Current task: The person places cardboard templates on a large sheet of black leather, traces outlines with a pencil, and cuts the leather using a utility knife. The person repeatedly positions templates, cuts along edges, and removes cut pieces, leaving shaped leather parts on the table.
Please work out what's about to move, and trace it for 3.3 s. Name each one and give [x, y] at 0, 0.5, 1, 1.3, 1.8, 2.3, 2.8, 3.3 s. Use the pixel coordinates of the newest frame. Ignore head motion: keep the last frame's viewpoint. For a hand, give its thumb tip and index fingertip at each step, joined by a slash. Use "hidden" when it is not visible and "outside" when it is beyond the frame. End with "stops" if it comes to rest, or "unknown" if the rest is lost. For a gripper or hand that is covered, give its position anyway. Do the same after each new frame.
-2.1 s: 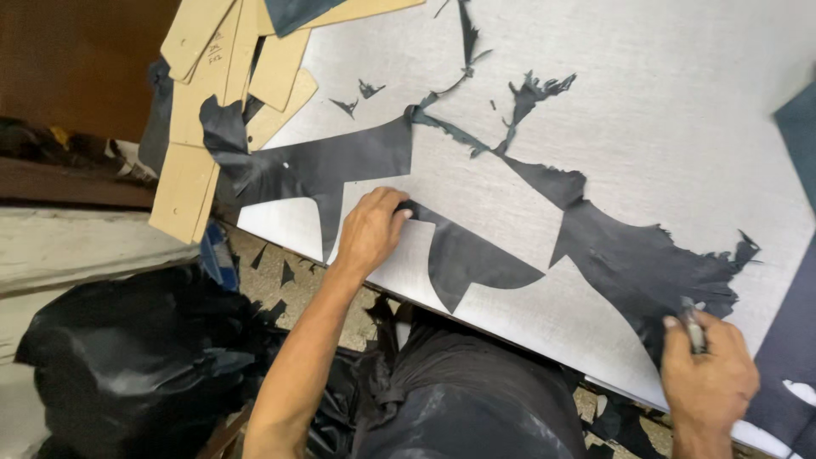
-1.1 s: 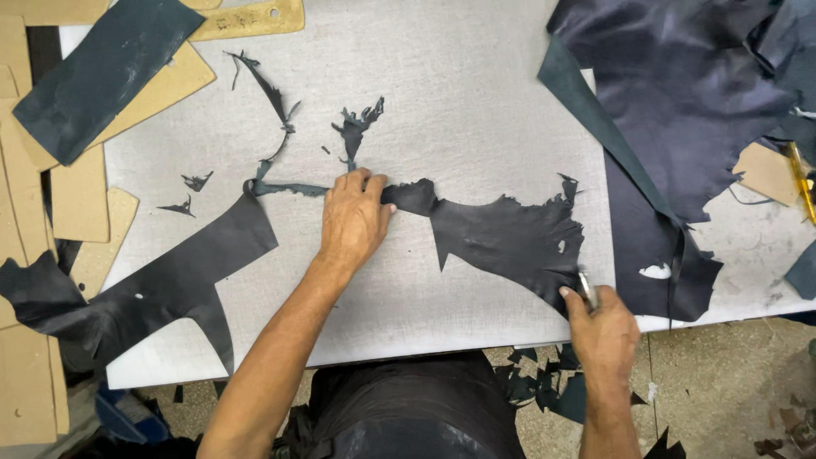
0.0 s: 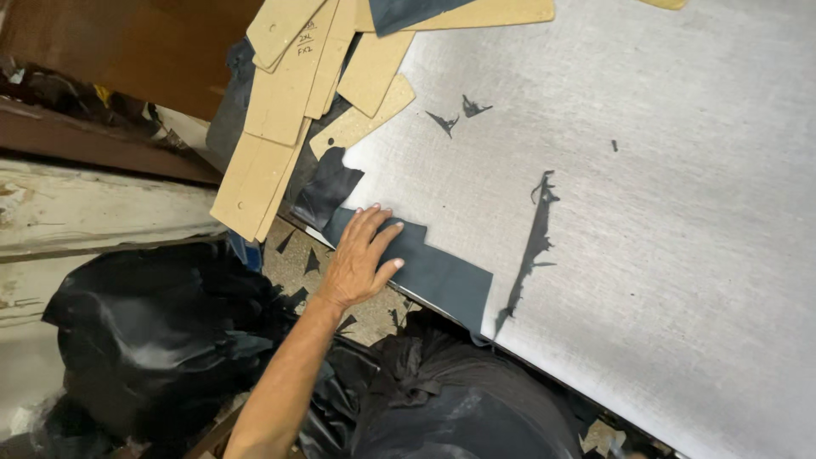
long black leather piece: [414, 264] [417, 272] [449, 175] [443, 84] [556, 363] [577, 338] [631, 283] [614, 274]
ragged black leather scrap: [535, 249] [538, 267] [513, 308] [528, 394] hidden hidden hidden hidden
metal utility knife: [587, 423] [495, 301] hidden hidden hidden [717, 383] [768, 341] [746, 331]
left hand: [402, 267]/[399, 226] [407, 279]/[412, 259] [425, 147]/[438, 113] [454, 127]/[453, 93] [511, 362]/[529, 337] [466, 282]/[470, 284] [519, 287]/[510, 231] [502, 214]/[475, 198]
right hand: [605, 424]/[608, 405] [471, 311]/[486, 281] [466, 343]/[466, 331] [540, 426]/[529, 428] [555, 387]/[606, 362] [696, 377]/[683, 369] [736, 343]/[758, 358] [726, 328]/[742, 339]

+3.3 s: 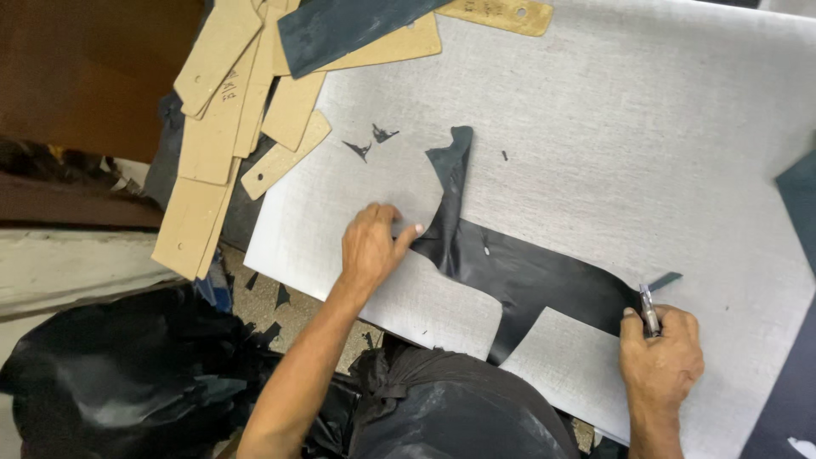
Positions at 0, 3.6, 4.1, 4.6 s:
long black leather piece: [523, 274] [492, 277] stops
curved cardboard template: [214, 55] [210, 30] [193, 3] [257, 120]
left hand: [420, 230]/[394, 218] [281, 89]/[243, 51] [207, 90]/[201, 74] [241, 99]/[219, 78]

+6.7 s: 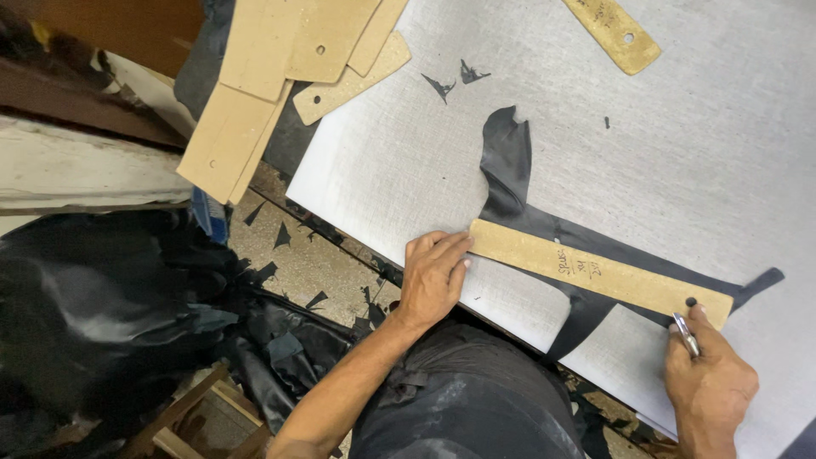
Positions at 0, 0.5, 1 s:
metal utility knife: [686, 335] [724, 324] [695, 320]
long cardboard strip template: [599, 274] [642, 288] [596, 267]
left hand: [467, 261]/[468, 239] [549, 302]/[588, 285] [458, 251]/[458, 232]
right hand: [678, 324]/[685, 321] [697, 325]/[703, 321] [687, 313]/[697, 308]

